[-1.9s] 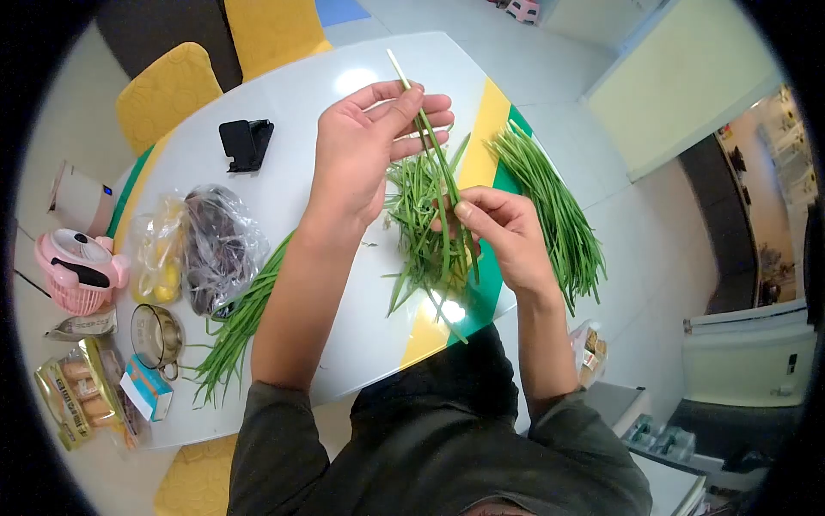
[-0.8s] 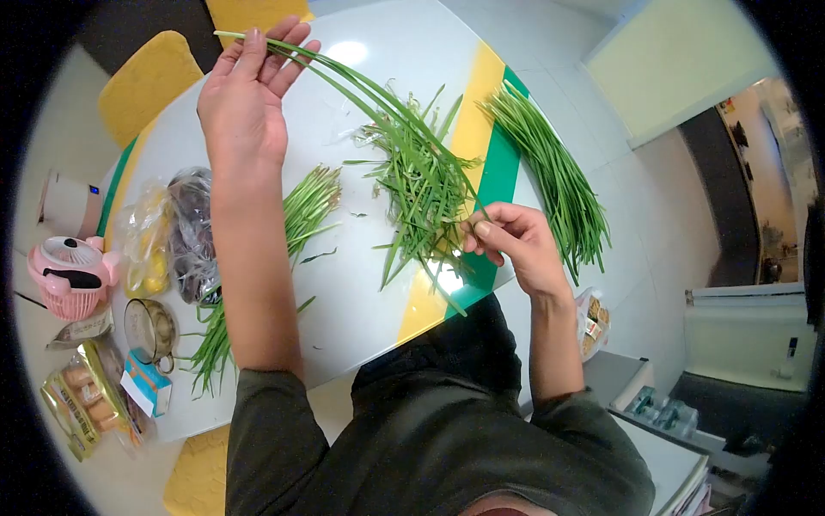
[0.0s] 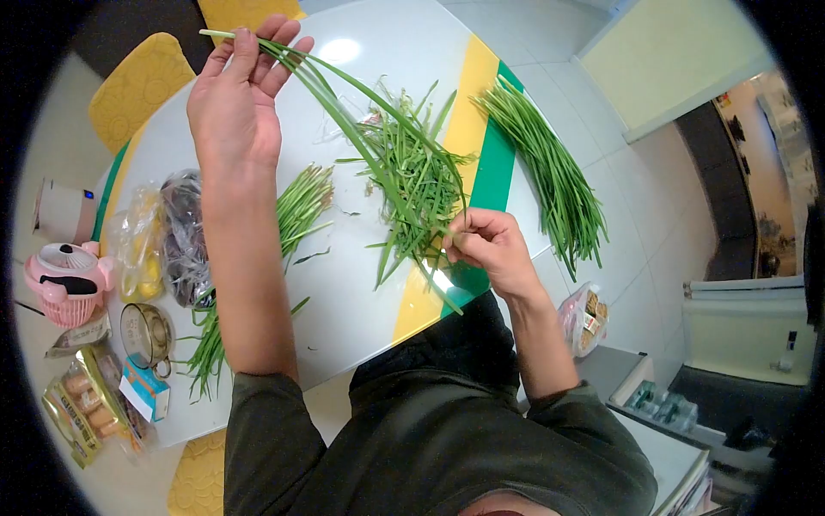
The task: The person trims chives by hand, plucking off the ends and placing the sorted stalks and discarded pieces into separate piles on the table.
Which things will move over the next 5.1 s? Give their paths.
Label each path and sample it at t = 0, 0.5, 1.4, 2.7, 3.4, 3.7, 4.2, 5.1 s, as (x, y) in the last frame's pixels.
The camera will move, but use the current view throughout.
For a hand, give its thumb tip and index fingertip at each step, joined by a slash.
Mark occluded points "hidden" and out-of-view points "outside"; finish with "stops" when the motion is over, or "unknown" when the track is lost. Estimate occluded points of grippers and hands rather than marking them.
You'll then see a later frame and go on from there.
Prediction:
chive stalk: (338, 93) (319, 85) (317, 94) (314, 108) (299, 107) (298, 107) (278, 105) (280, 104)
left hand: (243, 33)/(250, 35) (217, 39)/(230, 35) (220, 36)/(231, 36) (204, 41)/(215, 41) (186, 46)/(201, 43) (188, 45)/(200, 42) (169, 52)/(187, 46) (174, 48)/(196, 39)
right hand: (454, 235)/(446, 238) (424, 230)/(408, 201) (428, 228)/(423, 228) (444, 209)/(436, 210) (454, 234)/(423, 221) (435, 237)/(420, 239) (443, 235)/(432, 227) (466, 217)/(455, 199)

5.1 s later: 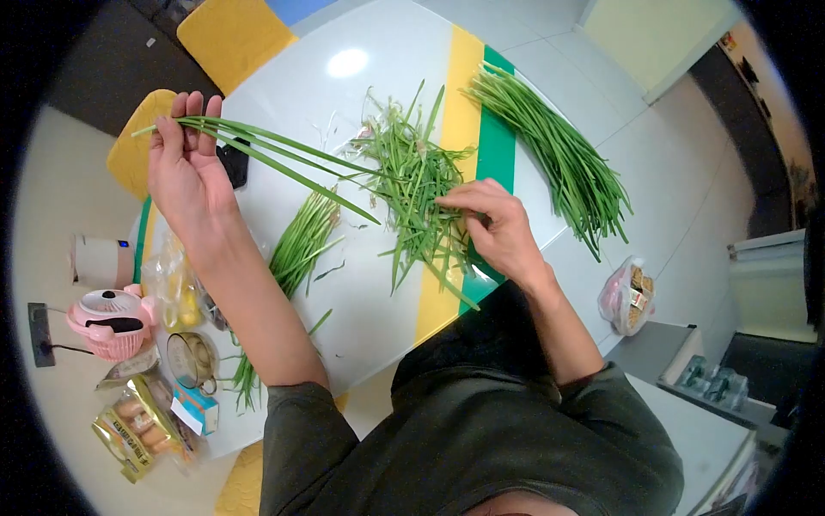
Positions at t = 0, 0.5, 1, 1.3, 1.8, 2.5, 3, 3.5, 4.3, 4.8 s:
chive stalk: (264, 144) (370, 131) (557, 122) hidden hidden hidden hidden hidden hidden hidden
chive stalk: hidden hidden hidden hidden hidden hidden (192, 248) (150, 347) (141, 280) (133, 238)
left hand: (157, 123)/(175, 109) (258, 69)/(281, 61) (526, 80)/(521, 85) (522, 84)/(494, 75) (326, 151)/(309, 130) (312, 266)/(308, 254) (185, 263)/(180, 250) (60, 316)/(56, 302) (93, 277)/(82, 258) (97, 245)/(88, 214)
right hand: (464, 213)/(448, 197) (479, 209)/(466, 198) (486, 211)/(476, 204) (489, 209)/(479, 202) (491, 209)/(473, 188) (478, 213)/(463, 197) (446, 234)/(436, 219) (318, 327)/(307, 320) (367, 203)/(363, 199) (392, 199)/(384, 171)

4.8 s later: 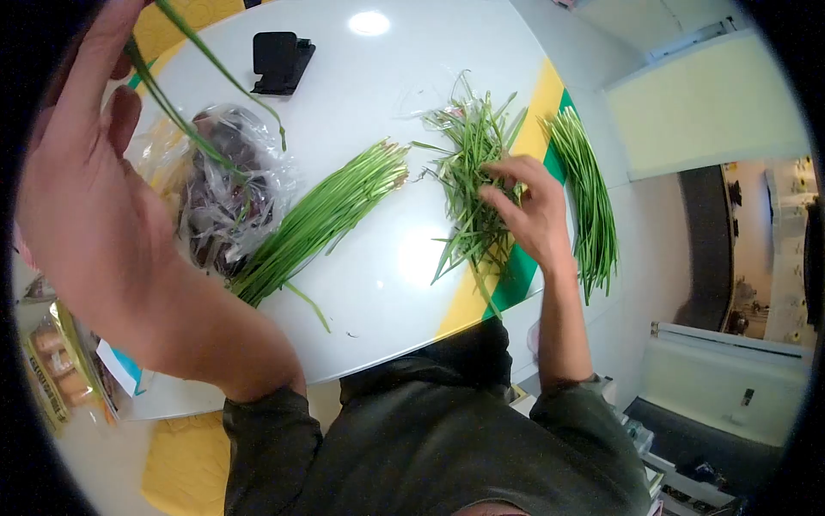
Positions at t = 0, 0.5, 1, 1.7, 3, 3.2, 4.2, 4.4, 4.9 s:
chive stalk: (174, 77) (430, 44) (533, 114) (640, 105) (651, 91) (651, 84) (640, 105) (636, 107) (580, 38)
right hand: (486, 195)/(492, 167) (501, 210)/(502, 195) (531, 194)/(530, 185) (656, 82)/(649, 71) (674, 74)/(665, 64) (673, 73)/(666, 65) (668, 74)/(655, 66) (662, 70)/(646, 49) (608, 130)/(589, 114)

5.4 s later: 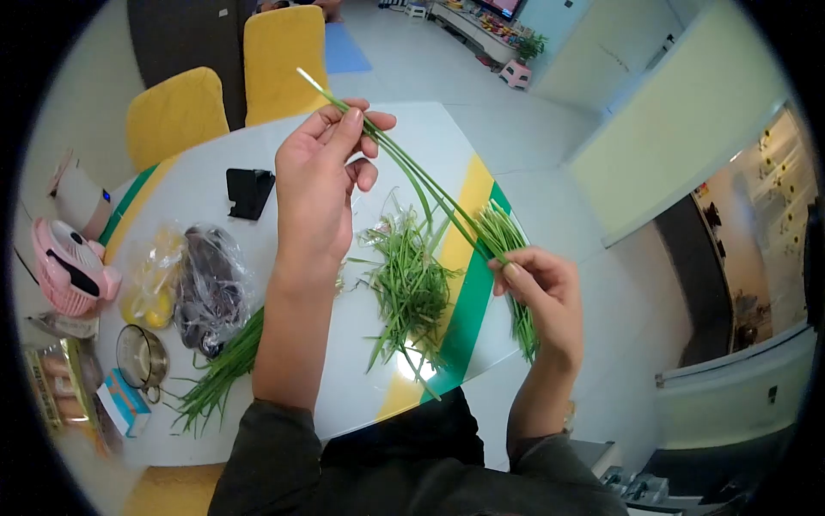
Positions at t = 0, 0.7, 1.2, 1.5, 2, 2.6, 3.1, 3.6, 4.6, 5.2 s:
chive stalk: (410, 168) (381, 158) (406, 162) (406, 162) (414, 170) (383, 160) (376, 162) (368, 166) (415, 177) (566, 281)
left hand: (356, 110)/(367, 109) (321, 104)/(331, 100) (369, 114)/(381, 115) (370, 114)/(380, 106) (374, 116)/(384, 114) (336, 107)/(345, 101) (322, 103)/(328, 93) (319, 105)/(327, 95) (388, 120)/(389, 114) (558, 251)/(553, 254)
right hand: (506, 270)/(494, 267) (437, 329)/(430, 298) (437, 263)/(428, 231) (438, 270)/(425, 272) (439, 271)/(421, 273) (431, 328)/(422, 283) (472, 303)/(457, 300) (464, 311)/(456, 313) (463, 319)/(461, 296) (471, 316)/(470, 304)

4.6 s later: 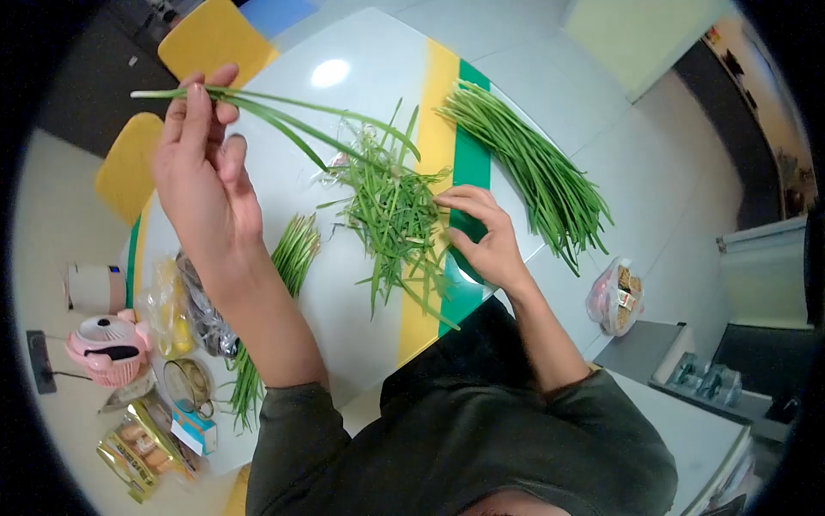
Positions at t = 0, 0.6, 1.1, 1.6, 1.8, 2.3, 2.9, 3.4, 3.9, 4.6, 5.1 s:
chive stalk: (271, 114) (568, 151) (548, 150) hidden hidden hidden hidden hidden hidden hidden hidden
chive stalk: hidden hidden hidden hidden hidden hidden hidden (249, 329) (228, 296) (394, 252) (384, 241)
left hand: (192, 91)/(203, 78) (539, 113)/(537, 119) (516, 106)/(503, 105) (507, 138)/(506, 105) (480, 103)/(478, 68) (261, 256)/(258, 248) (274, 260)/(273, 257) (262, 263)/(260, 260) (235, 265)/(217, 245) (403, 238)/(397, 211) (394, 211)/(388, 205)
right hand: (452, 231)/(439, 205) (461, 225)/(456, 210) (462, 227)/(458, 218) (460, 227)/(457, 218) (460, 225)/(455, 214) (451, 227)/(444, 216) (448, 225)/(440, 217) (451, 224)/(444, 215) (451, 220)/(443, 208) (432, 179)/(415, 166) (423, 159)/(407, 154)

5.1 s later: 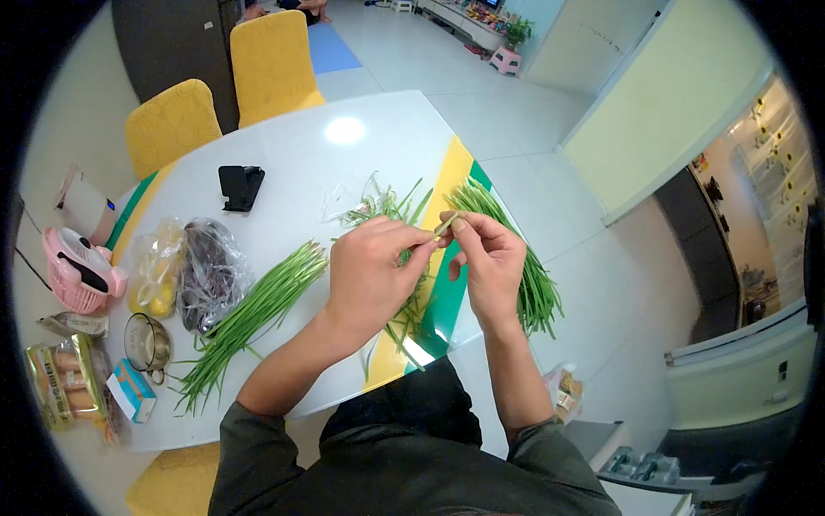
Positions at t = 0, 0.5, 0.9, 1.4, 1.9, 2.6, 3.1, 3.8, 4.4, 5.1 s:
chive stalk: (415, 264) (412, 280) (420, 289) (407, 282) (409, 278) (397, 246) (396, 230) (379, 204) (371, 198) (372, 199)
left hand: (431, 246)/(428, 241) (428, 250)/(429, 244) (435, 250)/(439, 251) (415, 230)/(425, 234) (424, 244)/(426, 246) (386, 192)/(391, 187) (385, 190)/(390, 192) (348, 166)/(348, 171) (338, 160)/(340, 166) (339, 161)/(342, 165)
right hand: (456, 220)/(444, 215) (455, 221)/(442, 221) (461, 223)/(447, 226) (441, 249)/(436, 240) (440, 227)/(432, 219) (401, 265)/(386, 266) (420, 266)/(406, 256) (443, 278)/(448, 259) (418, 283)/(414, 269) (422, 287)/(415, 283)

